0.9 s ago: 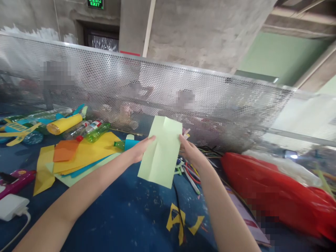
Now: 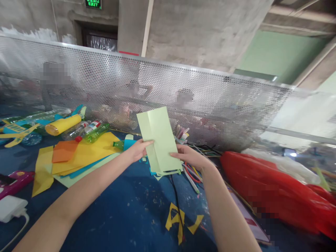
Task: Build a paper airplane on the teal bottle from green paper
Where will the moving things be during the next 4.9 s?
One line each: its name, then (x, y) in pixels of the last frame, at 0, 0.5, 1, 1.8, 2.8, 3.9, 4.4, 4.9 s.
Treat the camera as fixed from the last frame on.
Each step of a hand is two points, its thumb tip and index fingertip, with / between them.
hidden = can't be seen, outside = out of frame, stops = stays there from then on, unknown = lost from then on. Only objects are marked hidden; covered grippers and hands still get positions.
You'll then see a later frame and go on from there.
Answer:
light green paper sheet: (159, 141) (163, 165) (154, 171) (160, 156) (155, 138) (129, 115) (135, 115) (138, 114)
red and yellow scissors: (192, 172) (192, 172) (192, 172) (192, 172) (188, 166) (143, 145) hidden hidden
left hand: (156, 139)/(158, 139) (147, 130)/(155, 146) (161, 156)/(159, 159) (156, 149)/(155, 152) (151, 140)/(153, 137) (127, 119)/(125, 116) (130, 120)/(130, 118) (133, 119)/(133, 119)
right hand: (170, 154)/(165, 151) (180, 153)/(175, 154) (172, 146)/(167, 144) (185, 142)/(182, 146) (186, 161)/(188, 161) (159, 147)/(150, 156) unknown

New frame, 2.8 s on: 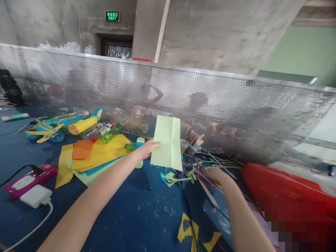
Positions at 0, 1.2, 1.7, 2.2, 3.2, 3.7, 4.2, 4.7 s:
light green paper sheet: (167, 143) (141, 118) (147, 119) (151, 118) (151, 117) (150, 117) (150, 117) (157, 122)
red and yellow scissors: (205, 175) (164, 149) hidden hidden hidden (161, 149) stops
left hand: (164, 144)/(165, 141) (140, 122)/(138, 120) (143, 123)/(142, 122) (145, 123)/(146, 122) (146, 122)/(147, 122) (145, 122)/(147, 123) (145, 122)/(146, 122) (150, 125)/(151, 124)
right hand: (200, 170)/(202, 170) (173, 153)/(162, 160) unknown

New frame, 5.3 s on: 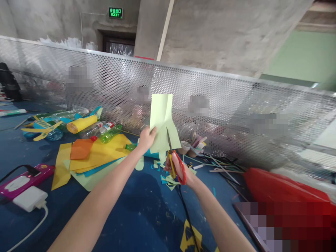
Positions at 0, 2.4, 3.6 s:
light green paper sheet: (163, 124) (162, 125) (169, 128)
left hand: (156, 127)/(157, 126) (157, 127)/(156, 125) (165, 130)/(165, 131)

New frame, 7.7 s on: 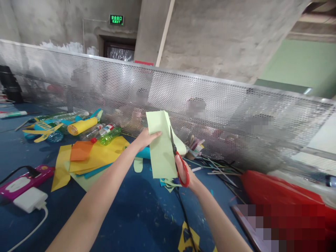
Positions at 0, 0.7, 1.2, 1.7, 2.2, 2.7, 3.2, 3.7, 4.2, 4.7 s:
light green paper sheet: (163, 143) (163, 144) (163, 144) (164, 146) (166, 150) (160, 162) (160, 165) (159, 168) stops
red and yellow scissors: hidden (176, 156) (177, 155) (177, 155) (174, 157) (172, 159) (171, 160) (169, 162) stops
left hand: (162, 133)/(163, 130) (163, 132)/(164, 130) (162, 132)/(163, 129) (164, 135)/(165, 132) (150, 119)/(158, 121) (152, 131)/(153, 126) (147, 140)/(153, 132) (145, 144)/(154, 132) stops

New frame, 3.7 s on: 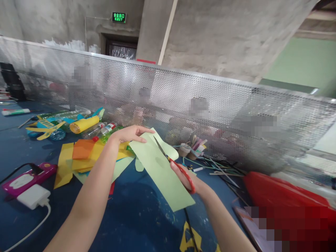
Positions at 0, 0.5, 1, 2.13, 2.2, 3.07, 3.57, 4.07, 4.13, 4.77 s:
light green paper sheet: (161, 167) (160, 168) (160, 168) (165, 177) (165, 178) (164, 176) (163, 176) (166, 179) stops
left hand: (147, 143)/(157, 132) (146, 143)/(156, 132) (146, 143)/(155, 132) (150, 149)/(162, 136) (150, 149)/(162, 136) (150, 149)/(163, 136) (150, 149)/(163, 135) stops
right hand: (168, 164)/(165, 173) (167, 163)/(167, 175) (167, 163)/(171, 175) (170, 166)/(168, 176) (170, 166)/(168, 176) (170, 163)/(173, 176) (170, 166)/(171, 176) (170, 164)/(171, 175) (170, 164)/(171, 176) (170, 162)/(178, 174)

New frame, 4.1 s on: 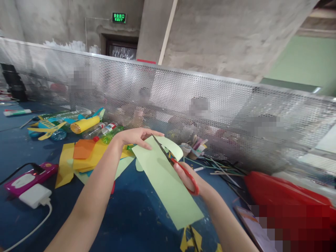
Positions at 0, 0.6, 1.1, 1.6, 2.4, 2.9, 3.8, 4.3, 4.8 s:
light green paper sheet: (166, 178) (165, 179) (160, 183) (144, 171) (149, 161) (149, 162) (183, 156) (203, 171) (203, 170)
red and yellow scissors: (174, 162) (174, 161) (188, 168) (207, 181) (207, 182) (207, 182) hidden hidden hidden
left hand: (152, 150)/(166, 135) (152, 149)/(166, 134) (148, 151)/(160, 137) (131, 150)/(141, 148) (147, 141)/(161, 144) (147, 138)/(158, 140) (144, 145)/(146, 137) (130, 155)/(137, 144) (138, 144)/(143, 136)
right hand: (171, 163)/(172, 175) (170, 162)/(178, 174) (183, 168)/(185, 177) (202, 173)/(204, 178) (163, 162)/(163, 148) (159, 162)/(157, 156) (189, 154)/(186, 153) (212, 173)/(208, 171) (208, 161)/(204, 158)

